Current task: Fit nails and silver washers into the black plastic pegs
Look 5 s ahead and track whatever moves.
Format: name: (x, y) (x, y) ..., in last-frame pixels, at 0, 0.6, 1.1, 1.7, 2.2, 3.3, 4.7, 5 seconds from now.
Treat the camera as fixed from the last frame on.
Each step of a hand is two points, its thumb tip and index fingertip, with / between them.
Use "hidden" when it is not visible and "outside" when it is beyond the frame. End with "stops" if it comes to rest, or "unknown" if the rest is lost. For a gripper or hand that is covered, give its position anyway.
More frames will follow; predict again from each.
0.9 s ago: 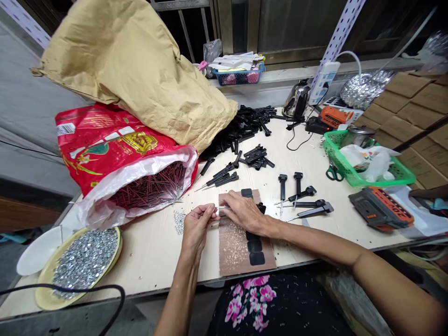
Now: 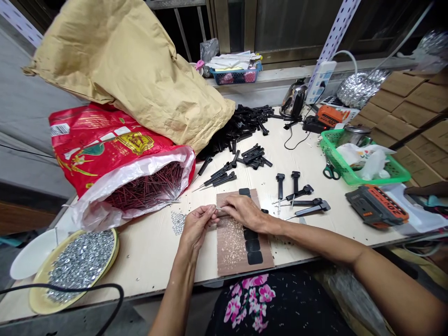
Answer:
black plastic peg with nail: (242, 212) (268, 208) (267, 202) (290, 206) hidden hidden hidden hidden
black plastic peg with nail: (225, 180) (225, 180) (225, 180) (225, 180) (220, 183) (229, 186) (242, 194) (242, 195)
right hand: (224, 208)/(224, 211) (259, 209)/(257, 213) (260, 210)/(263, 216) (277, 205)/(276, 208) (209, 187)/(212, 188) (216, 189)/(208, 187) (223, 198)/(226, 198) (224, 198)/(225, 196)

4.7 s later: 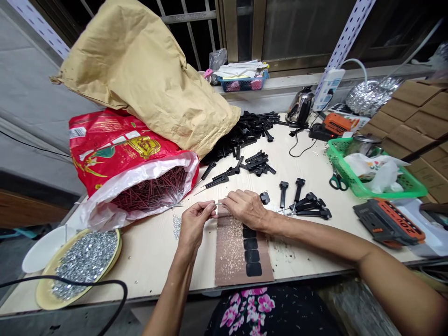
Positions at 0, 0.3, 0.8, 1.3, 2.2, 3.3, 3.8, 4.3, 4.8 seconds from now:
black plastic peg with nail: (244, 202) (244, 203) (260, 203) (274, 222) (273, 231) hidden hidden hidden hidden
black plastic peg with nail: (217, 182) (217, 182) (217, 182) (217, 182) (217, 182) (217, 186) (226, 200) (225, 220) (225, 221)
left hand: (215, 204)/(214, 204) (218, 205)/(216, 204) (220, 203)/(222, 198) (227, 211)/(226, 205) (228, 211)/(228, 207) (165, 228)/(169, 223) (183, 245)/(187, 242) (186, 237)/(187, 241) (195, 224)/(196, 224)
right hand: (224, 205)/(228, 205) (225, 205)/(226, 203) (247, 203)/(246, 203) (263, 222)/(265, 227) (261, 236)/(266, 238) (207, 188)/(207, 190) (216, 205)/(208, 200) (211, 227)/(205, 223) (210, 228)/(205, 224)

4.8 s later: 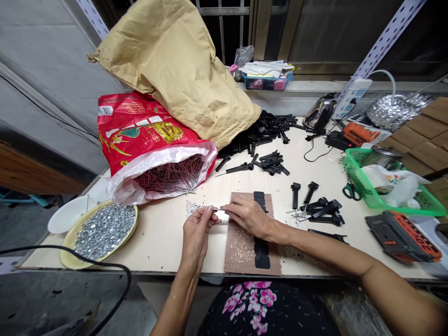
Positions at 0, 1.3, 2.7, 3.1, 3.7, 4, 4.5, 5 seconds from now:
black plastic peg with nail: (242, 210) (256, 211) (288, 229) (310, 204) hidden hidden hidden hidden
black plastic peg with nail: (237, 168) (237, 168) (237, 168) (237, 168) (236, 171) (244, 178) (233, 212) (240, 209)
left hand: (214, 208)/(213, 209) (232, 207)/(230, 206) unknown
right hand: (227, 214)/(221, 210) (239, 208)/(238, 208) (272, 229)/(274, 233) (294, 203)/(296, 205) (229, 173)/(229, 175) (234, 178)/(229, 177) (217, 216)/(213, 214) (224, 211)/(223, 210)

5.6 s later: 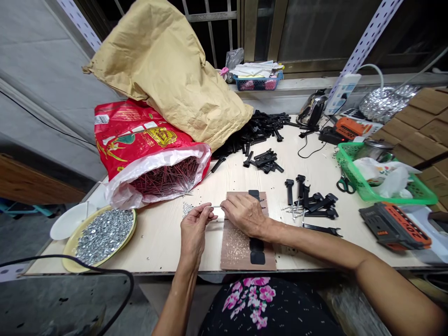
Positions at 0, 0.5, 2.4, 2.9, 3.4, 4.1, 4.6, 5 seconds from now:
black plastic peg with nail: (242, 207) (244, 206) (264, 206) (277, 225) (280, 196) (305, 200) hidden hidden
left hand: (211, 208)/(210, 204) (216, 206)/(214, 204) (240, 207)/(239, 203) (242, 206)/(238, 198) (240, 206)/(236, 198) (237, 206)/(234, 199) (203, 214)/(201, 207) (190, 215)/(187, 208)
right hand: (225, 206)/(227, 209) (227, 207)/(228, 208) (251, 205)/(250, 205) (267, 217)/(269, 222) (267, 207)/(270, 212) (290, 198)/(296, 199) (257, 163)/(257, 163) (258, 170)/(257, 169)

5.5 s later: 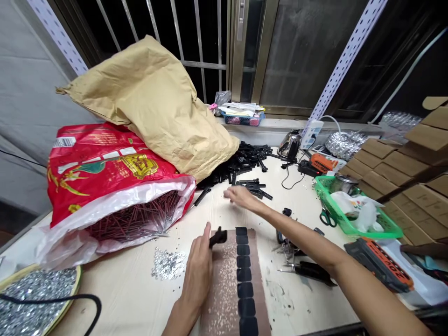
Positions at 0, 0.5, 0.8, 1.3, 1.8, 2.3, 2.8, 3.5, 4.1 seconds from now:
black plastic peg: (216, 239) (211, 249) (213, 247) (214, 259) (172, 271) (200, 263) (207, 237) stops
black plastic peg with nail: hidden (245, 158) (325, 217) (303, 232) hidden hidden hidden hidden hidden
black plastic peg with nail: (202, 196) (202, 196) (202, 196) (202, 196) (200, 198) (212, 212) (233, 209) (216, 245) (197, 255)
left hand: (208, 249)/(210, 225) (219, 255)/(218, 247) (223, 251)/(217, 238) (226, 255)/(221, 246) (186, 264)/(187, 259) (199, 272)/(196, 258) (176, 257)/(177, 249) (147, 277)/(149, 279) (153, 268)/(154, 268)
right hand: (226, 193)/(227, 200) (246, 163)/(248, 158) (324, 212)/(313, 206) (296, 230)/(291, 228) (197, 203)/(194, 204) (202, 217)/(202, 217) (221, 211)/(221, 210) (202, 253)/(197, 250) (177, 268)/(176, 266)

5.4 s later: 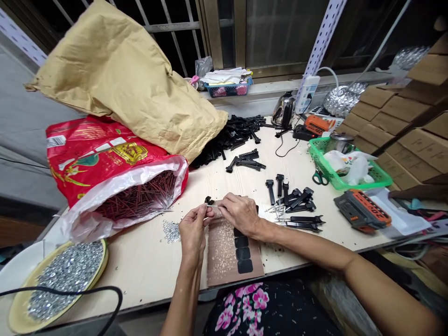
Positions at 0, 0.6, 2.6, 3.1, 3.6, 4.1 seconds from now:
black plastic peg with nail: (232, 207) (238, 206) (265, 224) (264, 224) (288, 220) (331, 227)
right hand: (221, 207)/(219, 207) (227, 206)/(228, 206) (254, 227)/(257, 233) (253, 217)/(256, 225) (278, 216)/(276, 220) (316, 197)/(313, 197)

